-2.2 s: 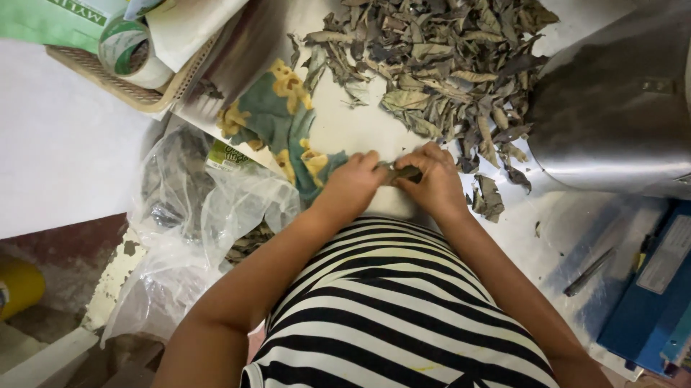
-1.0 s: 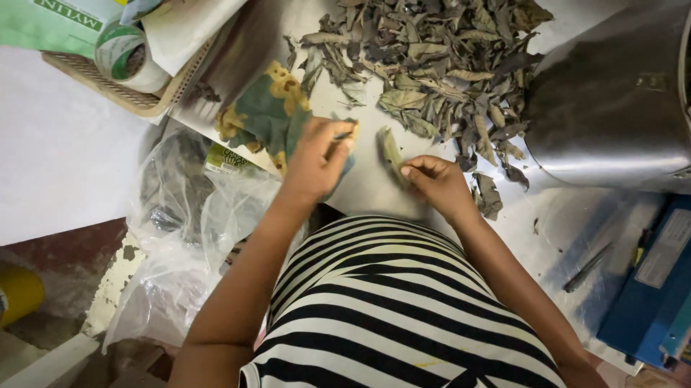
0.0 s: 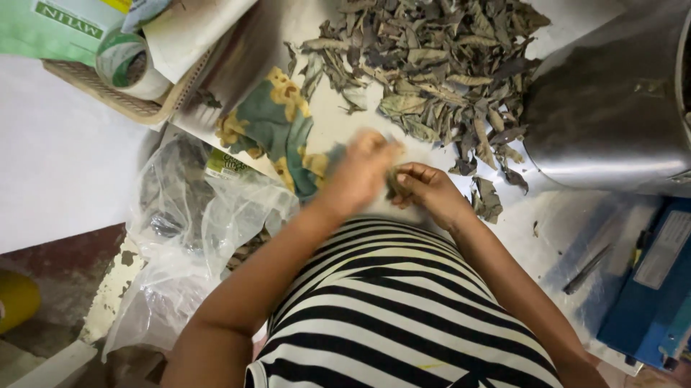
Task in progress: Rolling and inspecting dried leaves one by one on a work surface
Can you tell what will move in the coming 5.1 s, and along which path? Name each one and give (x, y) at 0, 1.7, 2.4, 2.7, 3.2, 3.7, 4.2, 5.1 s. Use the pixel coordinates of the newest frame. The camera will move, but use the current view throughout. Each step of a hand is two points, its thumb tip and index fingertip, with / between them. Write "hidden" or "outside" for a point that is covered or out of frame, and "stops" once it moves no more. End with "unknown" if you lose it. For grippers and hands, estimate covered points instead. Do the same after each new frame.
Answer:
narrow curled dried leaf: (395, 183) outside hidden hidden hidden hidden hidden hidden
broad pale green dried leaf: (402, 106) (402, 106) (397, 101) (424, 87) (468, 94) (402, 160) (386, 178) (375, 176)
left hand: (400, 162)/(397, 158) (358, 148)/(359, 137) (358, 149)/(356, 137) (359, 149)/(357, 137) (360, 148)/(358, 136) (359, 143)/(357, 133) (388, 180)/(382, 149) (365, 153)/(360, 149)
right hand: (399, 179)/(392, 172) outside (409, 118)/(411, 93) (419, 103)/(428, 75) (460, 102)/(460, 87) (411, 165)/(410, 161) (385, 188)/(381, 181) (383, 196)/(379, 180)

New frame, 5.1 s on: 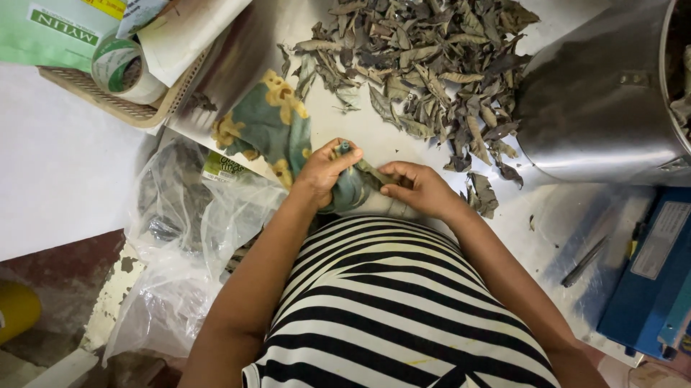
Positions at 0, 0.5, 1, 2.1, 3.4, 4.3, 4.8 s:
broad pale green dried leaf: (373, 175) (371, 173) (376, 172) (385, 176) (380, 171) (388, 175) (385, 174)
left hand: (362, 152)/(357, 148) (363, 151)/(356, 149) (380, 182)/(366, 163) (374, 161)/(363, 166) (376, 179)/(371, 164) (376, 173)/(371, 165) (379, 170)/(372, 160)
right hand: (380, 194)/(376, 178) (375, 185)/(377, 184) (381, 188)/(388, 195) (384, 183)/(382, 184) (384, 180)/(387, 181) (385, 188)/(393, 188) (386, 194)/(391, 187)

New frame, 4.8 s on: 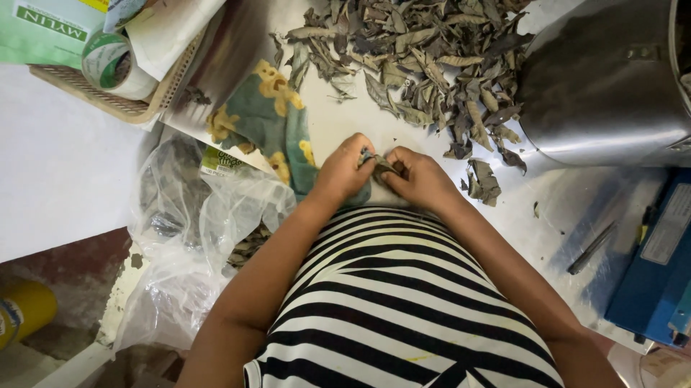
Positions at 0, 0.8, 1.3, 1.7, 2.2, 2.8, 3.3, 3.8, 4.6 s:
broad pale green dried leaf: (383, 164) (391, 153) (374, 173) (389, 155) (394, 152) (391, 150) (394, 155) stops
left hand: (377, 160)/(370, 150) (344, 153)/(347, 147) (349, 170)/(356, 149) (382, 191)/(364, 200) (379, 167)/(379, 160) (382, 168)/(383, 170) (381, 172)/(380, 167) (381, 187)/(383, 190) (391, 167)/(391, 167)
right hand: (385, 185)/(390, 177) (387, 160)/(401, 167) (370, 186)/(368, 186) (383, 165)/(375, 156) (388, 157)/(400, 161) (394, 154)/(400, 140) (396, 182)/(391, 149) (405, 183)/(394, 153) (405, 190)/(395, 152)

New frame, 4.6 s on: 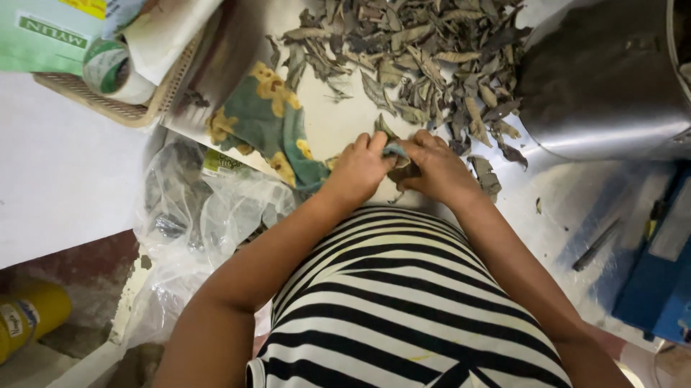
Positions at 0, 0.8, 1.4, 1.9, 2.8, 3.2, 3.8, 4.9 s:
left hand: (388, 166)/(388, 166) (388, 179)/(386, 180) (373, 171)/(369, 173) (374, 157)/(372, 163) (362, 146)/(367, 149) (367, 139)/(374, 142) (374, 145)/(379, 148) (377, 143)/(374, 143)
right hand: (403, 189)/(393, 151) (406, 189)/(392, 150) (397, 165)/(392, 142) (398, 167)/(391, 138) (401, 169)/(390, 139) (401, 170)/(392, 143) (401, 169)/(392, 159) (407, 173)/(406, 148)

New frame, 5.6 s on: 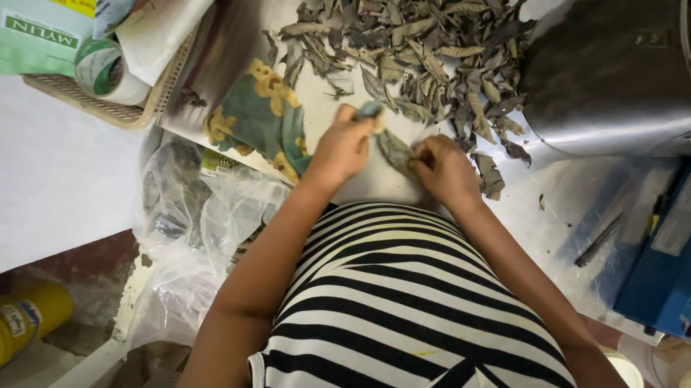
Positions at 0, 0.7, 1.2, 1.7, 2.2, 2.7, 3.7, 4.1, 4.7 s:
broad pale green dried leaf: (397, 154) (394, 157) (379, 150) (374, 151) (375, 145) (376, 149) (383, 154) (379, 146) (394, 151)
left hand: (369, 141)/(379, 134) (368, 137)/(366, 135) (364, 129)/(354, 121) (359, 130)/(348, 119) (376, 172)/(372, 169) (361, 145)/(351, 137) (374, 172)/(373, 171) (380, 180)/(379, 180) (352, 149)/(351, 123)
right hand: (412, 170)/(418, 160) (404, 162)/(400, 150) (395, 166)/(388, 159) (384, 188)/(376, 161) (386, 188)/(388, 177) (389, 185)/(384, 173) (397, 191)/(387, 151) (394, 191)/(382, 151) (395, 178)/(398, 154)

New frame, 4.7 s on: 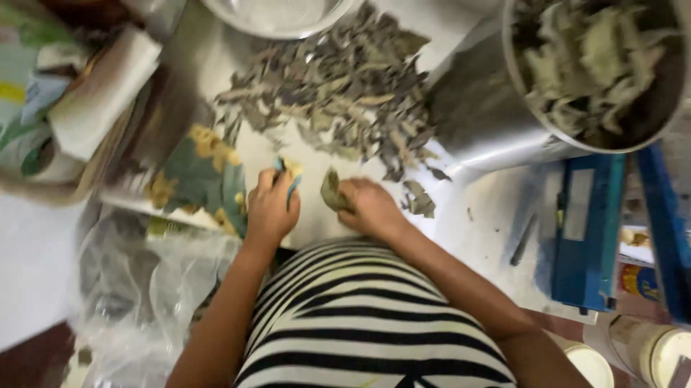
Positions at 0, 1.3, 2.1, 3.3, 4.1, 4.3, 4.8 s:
small grey-green dried leaf: (311, 137) (311, 137) (311, 137) (304, 142) (324, 189) stops
left hand: (297, 196)/(292, 173) (303, 194)/(302, 180) (300, 194)/(300, 179) (299, 196)/(300, 182) (311, 198)/(311, 192) (309, 197)/(310, 190) (317, 201)/(324, 199)
right hand: (341, 216)/(339, 194) (354, 261)/(347, 251) (351, 226)/(349, 232) (318, 153)/(315, 136) (335, 195)/(329, 192) (341, 195)/(336, 189) (343, 199)/(340, 197)

